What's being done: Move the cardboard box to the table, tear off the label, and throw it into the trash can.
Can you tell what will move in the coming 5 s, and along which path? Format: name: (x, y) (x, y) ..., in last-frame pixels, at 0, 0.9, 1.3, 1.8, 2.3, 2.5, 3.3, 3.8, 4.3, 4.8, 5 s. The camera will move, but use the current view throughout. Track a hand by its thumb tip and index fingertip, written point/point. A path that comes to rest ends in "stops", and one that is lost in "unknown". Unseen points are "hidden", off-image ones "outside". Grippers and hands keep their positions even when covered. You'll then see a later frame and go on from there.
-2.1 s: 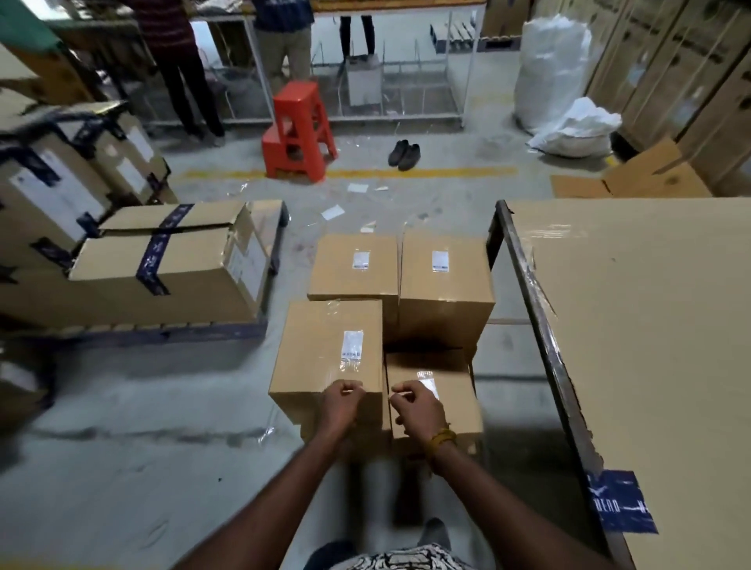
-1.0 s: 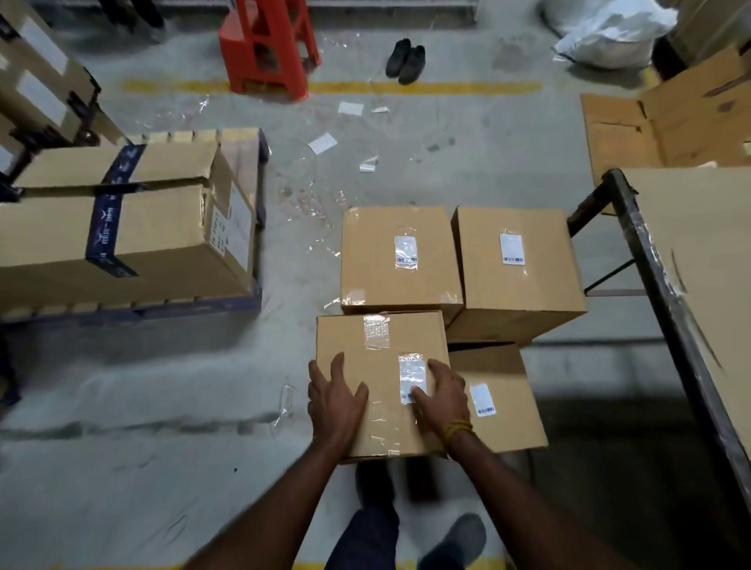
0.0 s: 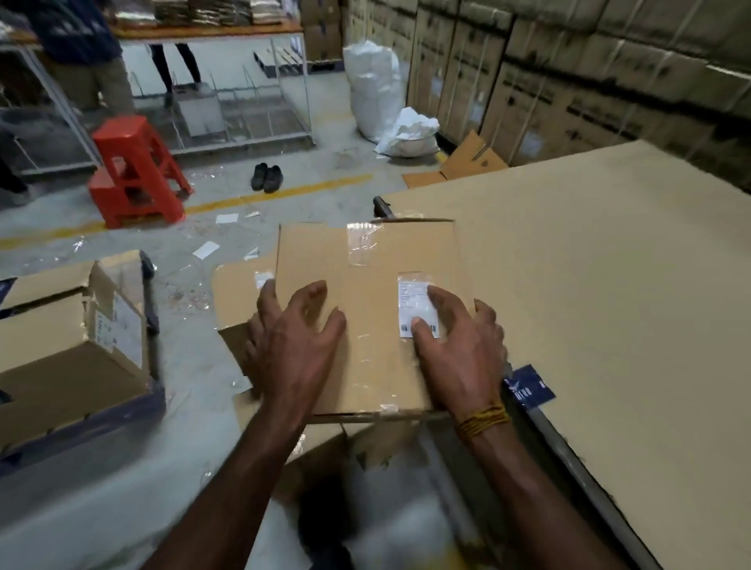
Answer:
small taped cardboard box: (370, 320) outside outside stops
white barcode label with clear tape: (417, 308) outside outside outside stops
left hand: (340, 308)/(322, 281) outside outside outside outside outside outside stops
right hand: (418, 317)/(432, 285) outside outside outside outside outside outside outside outside outside outside

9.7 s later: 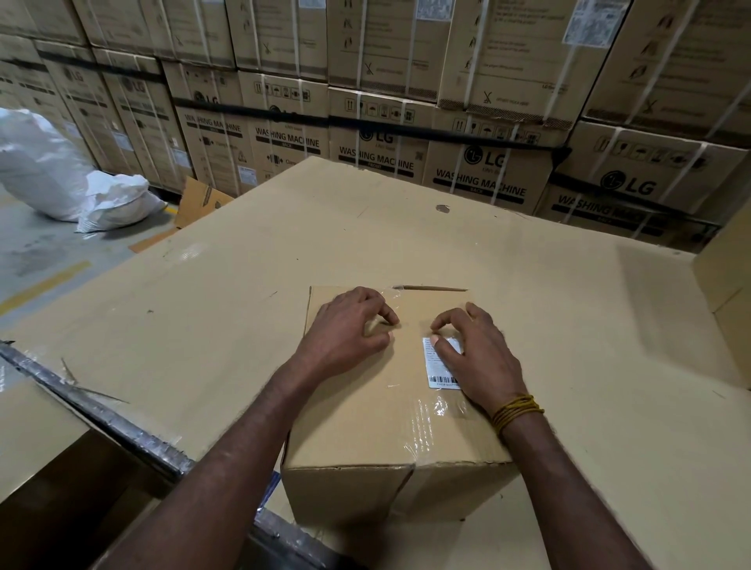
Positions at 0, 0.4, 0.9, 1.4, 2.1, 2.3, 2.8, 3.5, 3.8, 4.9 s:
white barcode label with clear tape: (440, 363) (440, 363) (440, 363) (440, 363) (440, 363) (443, 363) (444, 362) (451, 355) (448, 347) (395, 288)
left hand: (387, 336)/(395, 321) (387, 336)/(396, 321) (387, 335)/(396, 322) (387, 335)/(395, 322) (385, 336)/(396, 323) (385, 336)/(396, 323) (386, 334)/(396, 321) (431, 343)/(425, 337) (440, 345)/(437, 348) (378, 286)/(386, 293)
right hand: (438, 336)/(435, 324) (440, 335)/(429, 319) (435, 337)/(438, 320) (433, 335)/(445, 328) (456, 340)/(453, 328) (455, 339)/(448, 330) (455, 335)/(449, 333) (465, 311)/(462, 312) (472, 307)/(469, 306) (400, 355)/(423, 315)

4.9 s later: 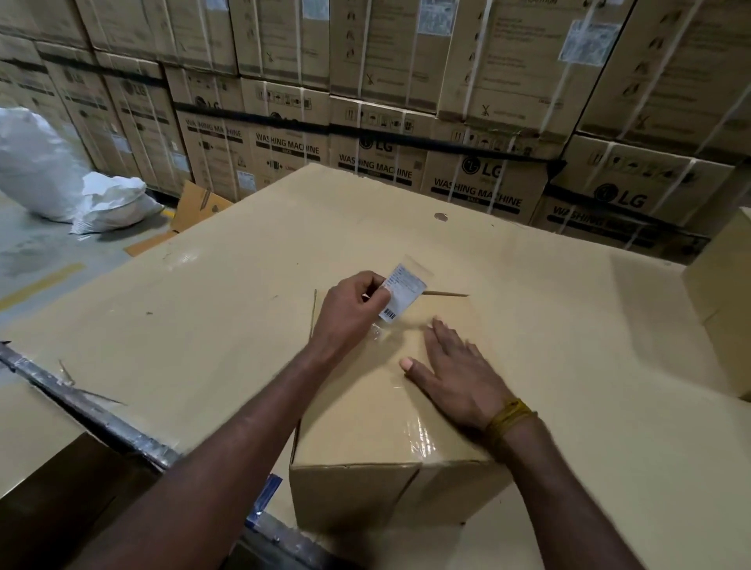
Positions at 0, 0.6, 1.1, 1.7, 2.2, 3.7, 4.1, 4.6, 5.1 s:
white barcode label with clear tape: (400, 293) (387, 305) stops
left hand: (383, 291)/(391, 297) (371, 299)/(397, 282) (379, 301)/(402, 291) stops
right hand: (404, 358)/(426, 320) (404, 357)/(430, 319) (400, 370)/(427, 328) (395, 368)/(419, 329) (398, 377)/(426, 331) (420, 440)/(445, 372) (411, 419)/(436, 360) (396, 392)/(423, 341) (403, 382)/(429, 336)

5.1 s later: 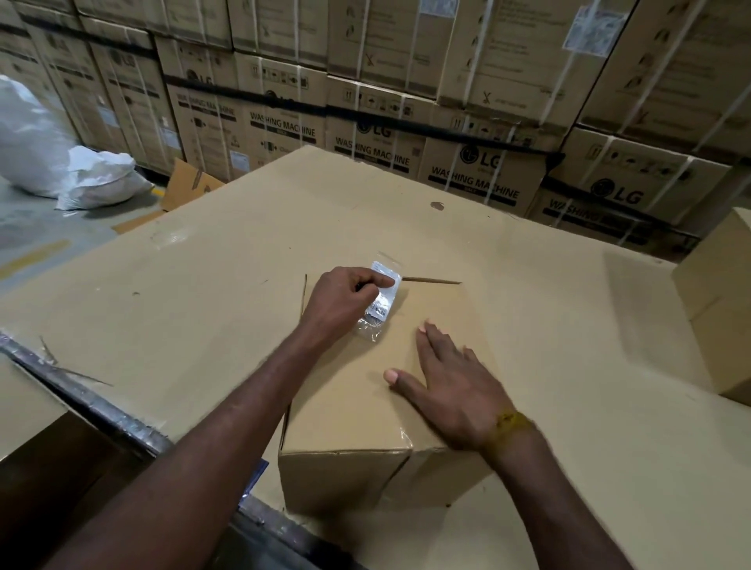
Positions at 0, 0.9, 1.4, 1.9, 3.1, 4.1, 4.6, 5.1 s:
right hand: (392, 370)/(419, 324) (411, 351)/(441, 315) (400, 388)/(432, 339) (388, 385)/(417, 337) (380, 406)/(410, 345) (436, 334)/(467, 304) (441, 327)/(466, 301) (452, 372)/(473, 333)

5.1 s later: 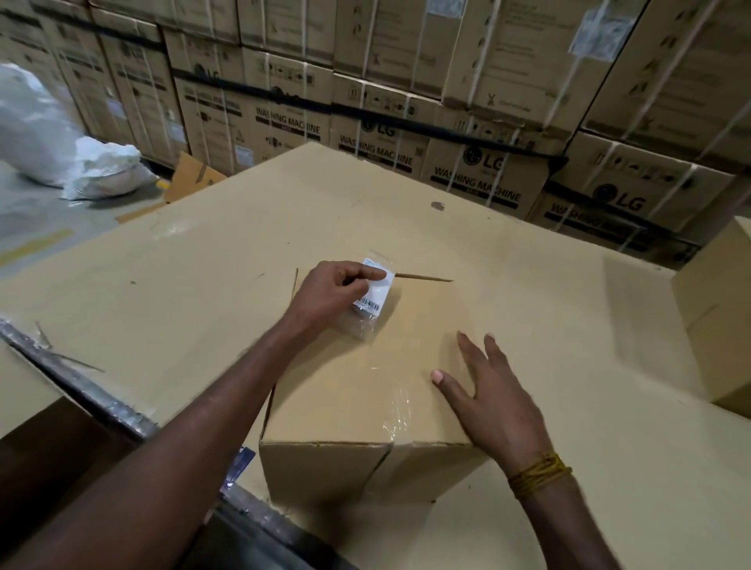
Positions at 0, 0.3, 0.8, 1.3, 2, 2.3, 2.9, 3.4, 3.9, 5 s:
small taped cardboard box: (375, 383) (379, 383) (419, 413) (588, 551) outside outside outside outside outside hidden
white barcode label with clear tape: (372, 291) (351, 343) (378, 376) (557, 492) outside outside outside outside outside outside
left hand: (360, 285)/(384, 276) (347, 341)/(365, 323) (384, 391)/(399, 368) (568, 525)/(601, 503) outside outside outside outside outside outside
right hand: (438, 368)/(462, 330) (439, 377)/(461, 342) (484, 421)/(500, 382) outside outside outside outside outside outside outside

